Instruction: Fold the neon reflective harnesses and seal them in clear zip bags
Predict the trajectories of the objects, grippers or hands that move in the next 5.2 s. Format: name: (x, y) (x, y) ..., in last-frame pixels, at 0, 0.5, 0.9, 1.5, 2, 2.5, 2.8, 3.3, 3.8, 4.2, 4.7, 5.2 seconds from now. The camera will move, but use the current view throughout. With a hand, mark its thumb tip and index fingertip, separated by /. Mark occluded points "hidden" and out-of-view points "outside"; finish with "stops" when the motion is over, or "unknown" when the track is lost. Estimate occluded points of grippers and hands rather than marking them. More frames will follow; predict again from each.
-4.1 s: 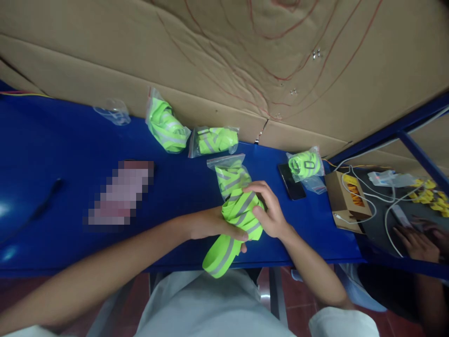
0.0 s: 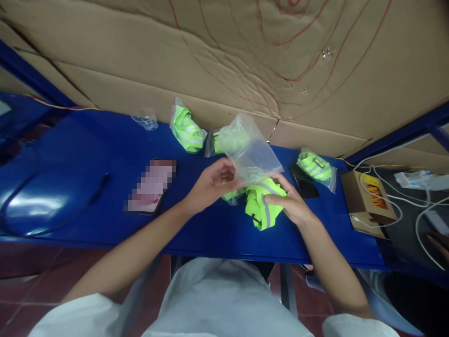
neon reflective harness: (264, 203) (264, 203) (253, 208) (248, 212) (251, 205) (256, 197) (253, 194) (250, 194) (243, 191) (242, 203) (253, 203) (251, 201)
clear zip bag: (250, 152) (240, 157) (248, 159) (236, 158) (234, 154) (231, 160) (238, 157) (237, 159) (233, 155) (245, 171) (252, 176) (250, 172)
left hand: (243, 185)/(236, 175) (244, 184)/(236, 176) (243, 186)/(243, 180) (244, 185)/(242, 164) (250, 192)/(246, 168) (254, 198)/(249, 168) (255, 194)/(250, 170) (254, 201)/(252, 179) (250, 197)/(251, 178) (255, 197)/(256, 185) (258, 195)/(263, 190) (256, 195)/(261, 189)
right hand: (262, 199)/(263, 176) (264, 201)/(266, 167) (253, 213)/(252, 184) (248, 216)/(248, 184) (255, 198)/(254, 185) (258, 191)/(259, 182) (263, 191)/(266, 180) (261, 189)/(268, 177) (266, 191)/(258, 189) (254, 199)/(261, 190) (264, 187)/(274, 197) (259, 192)/(273, 192)

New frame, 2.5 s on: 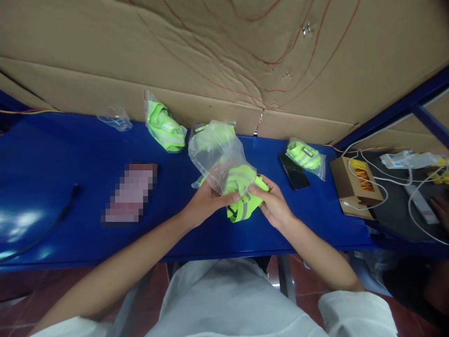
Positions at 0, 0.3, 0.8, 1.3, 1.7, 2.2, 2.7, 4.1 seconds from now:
neon reflective harness: (244, 194) (241, 190) (239, 191) (230, 189) (230, 201) (242, 200) (240, 198) (227, 186)
clear zip bag: (217, 156) (224, 153) (222, 155) (217, 152) (230, 167) (239, 171) (237, 167) (218, 160)
left hand: (241, 195)/(235, 164) (242, 191)/(236, 165) (242, 198)/(240, 175) (238, 195)/(238, 174) (242, 195)/(244, 180) (246, 192)/(252, 185) (243, 192)/(250, 185) (237, 200)/(246, 174)
right hand: (246, 187)/(247, 178) (251, 186)/(254, 175) (249, 185)/(256, 172) (254, 187)/(246, 185) (242, 196)/(249, 186) (253, 182)/(264, 192) (246, 188)/(263, 186) (235, 213)/(239, 178)

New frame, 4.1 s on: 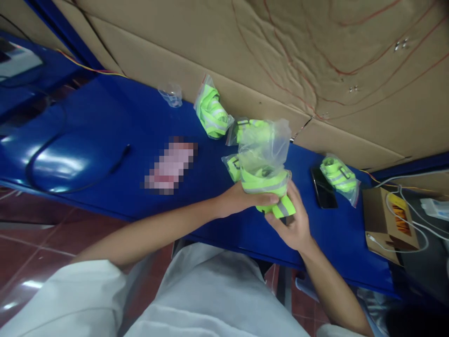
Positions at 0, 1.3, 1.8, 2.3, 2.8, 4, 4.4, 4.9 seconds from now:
neon reflective harness: (267, 185) (264, 176) (254, 168) (262, 176) (272, 201) (256, 216) (264, 221) (250, 215)
clear zip bag: (265, 157) (255, 165) (250, 165) (261, 175) (271, 199) (257, 215) (265, 216) (251, 211)
left hand: (282, 202)/(287, 179) (268, 169)/(275, 169) (267, 177)/(272, 177) (270, 192)/(280, 198) (275, 217)/(277, 176) (272, 199)/(275, 185) (275, 206)/(277, 186) (271, 195)/(272, 181)
right hand: (264, 213)/(281, 181) (266, 205)/(291, 178) (263, 195)/(272, 172) (275, 190)/(269, 173) (276, 192)/(279, 185) (263, 231)/(262, 204) (272, 224)/(265, 205) (270, 226)/(272, 200)

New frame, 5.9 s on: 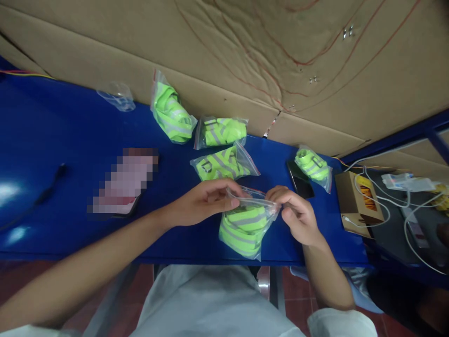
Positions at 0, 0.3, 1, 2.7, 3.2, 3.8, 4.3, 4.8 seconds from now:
neon reflective harness: (245, 227) (252, 215) (237, 231) (210, 228) (208, 226) (210, 223) (224, 217) (220, 218)
clear zip bag: (247, 223) (253, 210) (239, 225) (214, 223) (213, 221) (215, 218) (226, 213) (223, 213)
left hand: (240, 203)/(244, 200) (238, 207)/(244, 201) (239, 191)/(241, 187) (241, 199)/(242, 182) (239, 198)/(240, 179) (238, 185)/(240, 180) (236, 173)/(241, 185) (229, 170)/(238, 181)
right hand: (280, 211)/(272, 212) (282, 199)/(277, 197) (269, 206)/(263, 196) (256, 230)/(254, 219) (255, 224)/(255, 217) (258, 214)/(258, 213) (259, 200)/(259, 193) (257, 200)/(259, 203)

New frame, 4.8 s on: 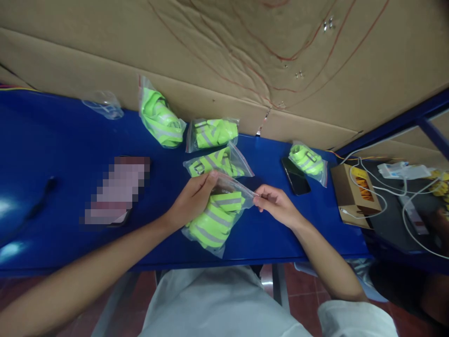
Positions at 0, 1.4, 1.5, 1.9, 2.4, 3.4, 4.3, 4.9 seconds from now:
neon reflective harness: (215, 220) (219, 231) (219, 231) (221, 235) (223, 242) (223, 242) (242, 200) (259, 192)
clear zip bag: (218, 214) (221, 226) (222, 227) (223, 231) (225, 238) (225, 240) (246, 193) (264, 187)
left hand: (221, 171)/(232, 182) (233, 190)/(240, 186) (233, 190)/(240, 186) (235, 193)/(241, 188) (240, 198)/(245, 192) (236, 203)/(235, 214) (240, 215)/(237, 182) (236, 208)/(233, 177)
right hand: (252, 199)/(255, 202) (244, 204)/(247, 205) (244, 204)/(248, 205) (241, 201)/(244, 204) (240, 204)/(240, 203) (241, 208)/(241, 208) (282, 193)/(261, 183) (261, 199)/(259, 186)

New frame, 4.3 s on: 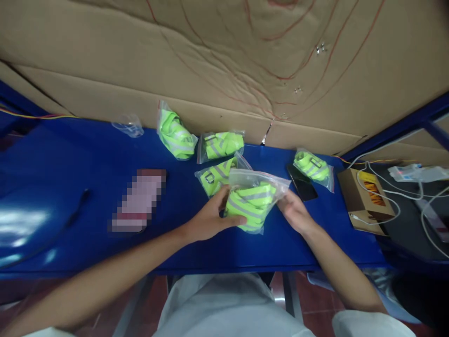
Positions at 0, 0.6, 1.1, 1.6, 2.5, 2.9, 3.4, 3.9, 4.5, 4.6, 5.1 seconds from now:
neon reflective harness: (250, 206) (266, 198) (313, 164) (270, 149) (268, 140) stops
clear zip bag: (254, 199) (270, 193) (313, 163) (274, 144) (269, 136) stops
bagged neon harness: (219, 176) (219, 176) (234, 175) (216, 159) (214, 158) (216, 163) (229, 174) (213, 175) stops
bagged neon harness: (313, 168) (313, 168) (313, 168) (313, 168) (313, 168) (307, 163) (296, 155) (259, 190) (262, 185) stops
left hand: (249, 221)/(245, 189) (245, 214)/(242, 184) (228, 191)/(228, 167) (215, 174)/(200, 151) (212, 162)/(199, 153) (211, 165)/(201, 156) (225, 194)/(230, 178) (239, 201)/(238, 196) (247, 212)/(237, 203) (248, 211)/(242, 207) (245, 210)/(246, 207)
right hand: (288, 199)/(268, 190) (269, 205)/(266, 192) (323, 169)/(291, 171) (267, 161)/(266, 153) unknown

